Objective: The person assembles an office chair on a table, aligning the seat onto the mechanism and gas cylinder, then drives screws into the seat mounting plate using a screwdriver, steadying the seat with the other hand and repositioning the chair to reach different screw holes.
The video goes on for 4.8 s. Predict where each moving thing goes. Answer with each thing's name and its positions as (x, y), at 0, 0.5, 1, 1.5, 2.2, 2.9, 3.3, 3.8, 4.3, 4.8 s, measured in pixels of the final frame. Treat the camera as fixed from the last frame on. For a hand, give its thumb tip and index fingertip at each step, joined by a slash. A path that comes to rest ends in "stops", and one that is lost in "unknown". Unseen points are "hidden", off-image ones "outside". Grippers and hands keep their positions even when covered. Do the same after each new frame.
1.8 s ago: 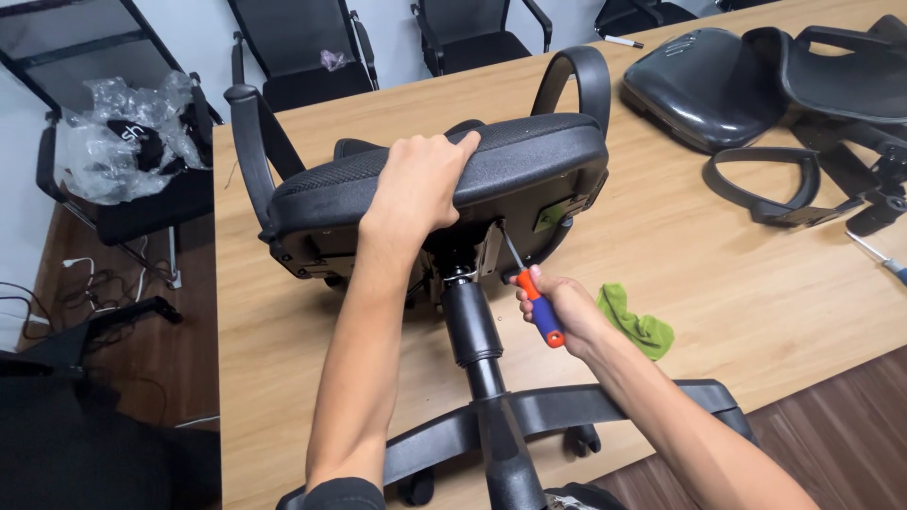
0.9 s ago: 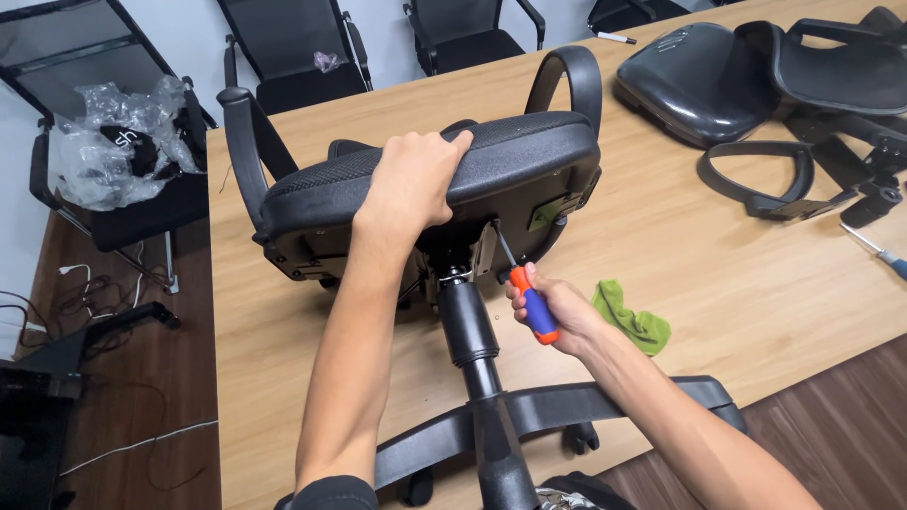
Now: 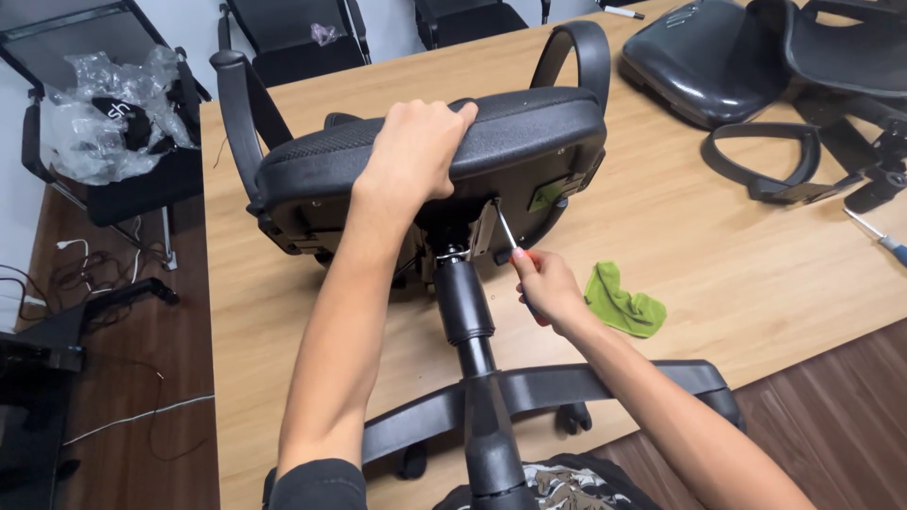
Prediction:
left hand: (434, 176)/(456, 119) (434, 179)/(459, 118) (434, 182)/(455, 126) (435, 187)/(457, 129) (434, 190)/(458, 126) (434, 188)/(459, 125) (434, 188)/(455, 130) (440, 192)/(461, 130) stops
right hand: (514, 250)/(508, 269) (526, 237)/(509, 253) (528, 229)/(506, 250) (507, 255)/(520, 268) (504, 258)/(523, 258) (502, 248)/(518, 267) (488, 258)/(507, 277) (493, 257)/(515, 268) (494, 253)/(511, 271) (510, 239)/(504, 254)

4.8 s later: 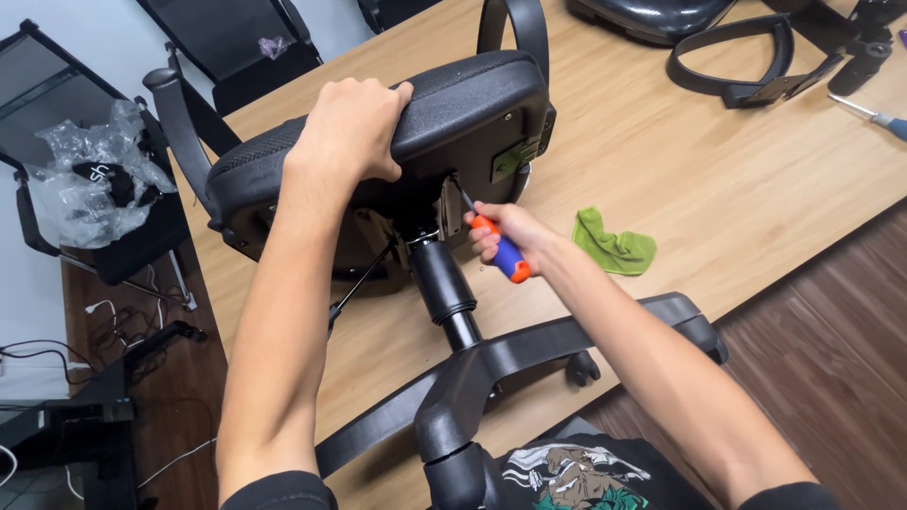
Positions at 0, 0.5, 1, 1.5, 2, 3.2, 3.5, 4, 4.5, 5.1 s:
black office chair: (417, 205) (423, 199) (430, 183) (419, 190) (417, 191) (357, 197) (360, 202) (353, 205) stops
orange and blue screwdriver: (492, 234) (562, 194) (585, 250) (573, 247) (520, 222) (392, 230) stops
left hand: (388, 172)/(395, 100) (393, 169)/(403, 93) (390, 170)/(399, 79) (388, 184)/(386, 81) (370, 202)/(350, 96) (285, 178)/(264, 124) stops
right hand: (476, 204)/(473, 220) (546, 207)/(558, 209) (578, 258)/(577, 243) (570, 250)/(571, 247) (508, 233)/(501, 219) (379, 232)/(375, 223) (370, 223)/(366, 214) (373, 224)/(366, 217) (377, 225)/(378, 220) (375, 225)/(369, 217)

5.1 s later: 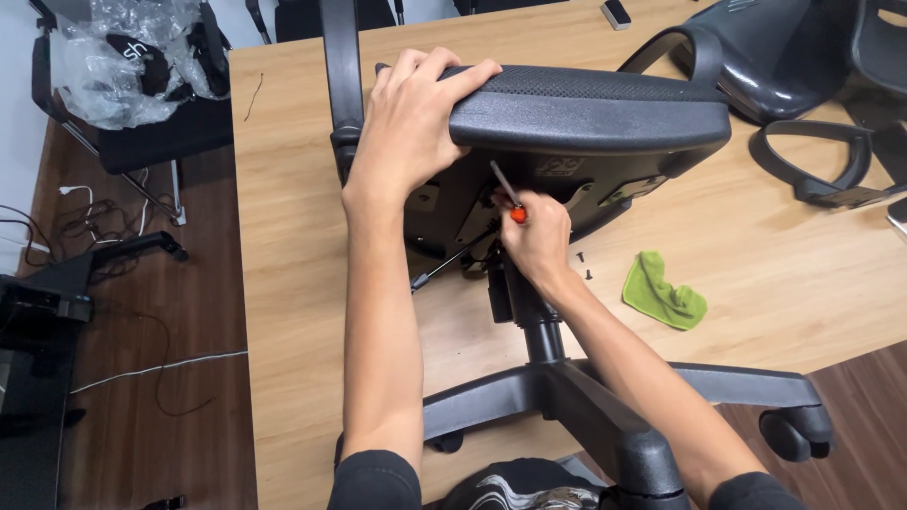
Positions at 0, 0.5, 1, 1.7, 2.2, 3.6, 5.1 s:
black office chair: (533, 181) (533, 178) (531, 192) (542, 200) (539, 198) stops
orange and blue screwdriver: (519, 214) (518, 212) (534, 273) (523, 264) (519, 266) (511, 267) (510, 267)
left hand: (471, 134)/(493, 65) (479, 130)/(497, 63) (477, 128)/(499, 59) (477, 127)/(504, 55) stops
right hand: (508, 205)/(503, 195) (501, 199)/(514, 189) (531, 281)/(523, 247) (517, 251)/(504, 270) (520, 246)/(500, 265) (514, 241)/(500, 253) (517, 241)/(489, 254)

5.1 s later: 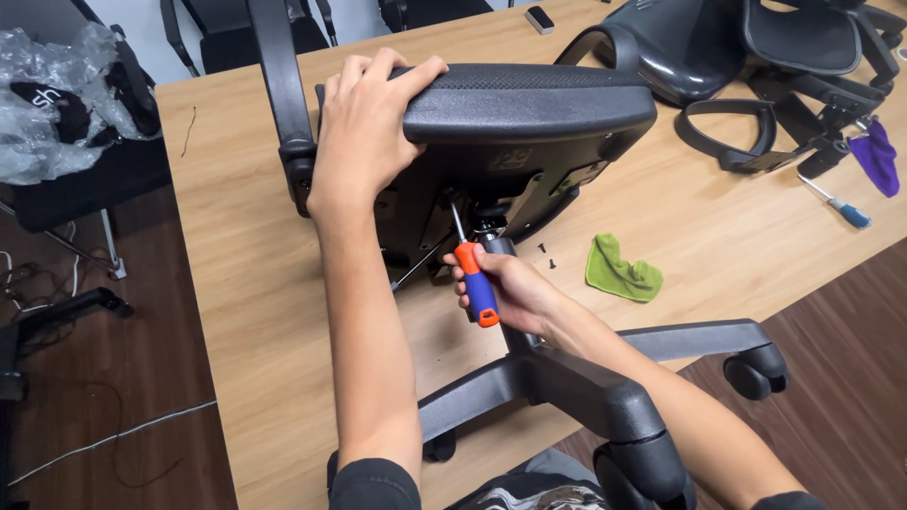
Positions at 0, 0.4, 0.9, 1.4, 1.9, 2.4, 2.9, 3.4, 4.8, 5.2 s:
orange and blue screwdriver: (472, 269) (478, 266) (479, 264) (482, 266) (470, 274) (480, 266) (475, 272) (479, 271) (485, 268) (491, 269)
right hand: (475, 243)/(451, 260) (480, 245)/(462, 261) (472, 246)/(467, 260) (472, 251)/(470, 263) (476, 242)/(451, 264) (484, 237)/(465, 259) (479, 249)/(463, 263) (480, 247)/(463, 260) (461, 245)/(480, 261) (461, 250)/(478, 267)

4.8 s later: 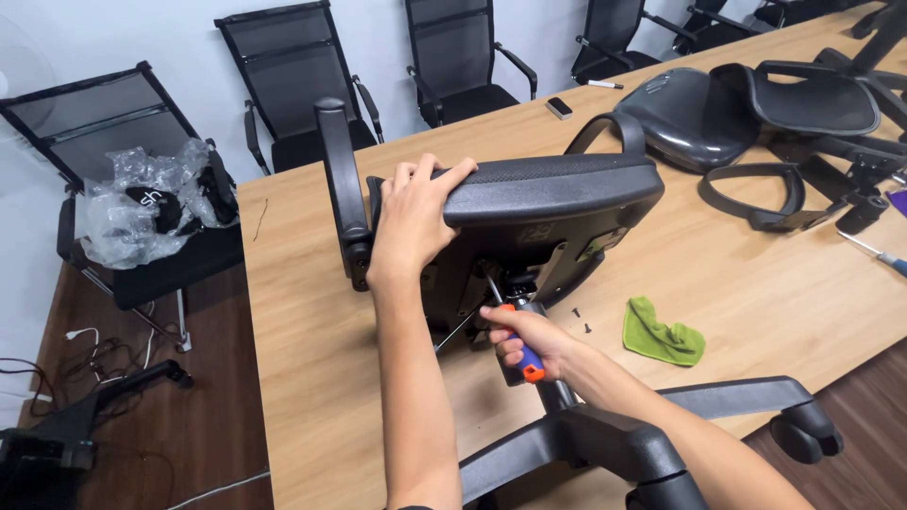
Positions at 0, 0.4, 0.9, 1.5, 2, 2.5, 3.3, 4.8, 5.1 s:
right hand: (489, 308)/(508, 322) (489, 312)/(506, 328) (486, 311)/(511, 323) (499, 311)/(494, 324) (506, 303)/(504, 323) (510, 309)/(494, 326) (506, 315)/(484, 326) (513, 317)/(496, 323) (511, 297)/(494, 317)

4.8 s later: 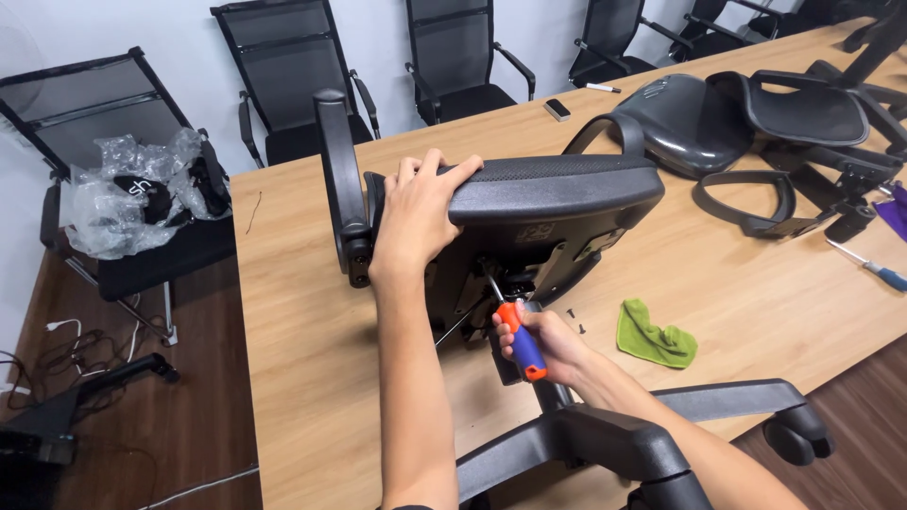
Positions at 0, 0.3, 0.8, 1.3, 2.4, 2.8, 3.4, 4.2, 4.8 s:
left hand: (451, 224)/(476, 160) (450, 223)/(476, 160) (448, 224)/(475, 160) (458, 227)/(462, 160) (453, 227)/(459, 166) stops
right hand: (513, 312)/(495, 318) (511, 292)/(495, 312) (514, 297)/(496, 319) (494, 299)/(501, 320) (482, 316)/(504, 328) (483, 311)/(496, 335) (488, 315)/(505, 333) (488, 309)/(504, 329) (481, 314)/(492, 334)

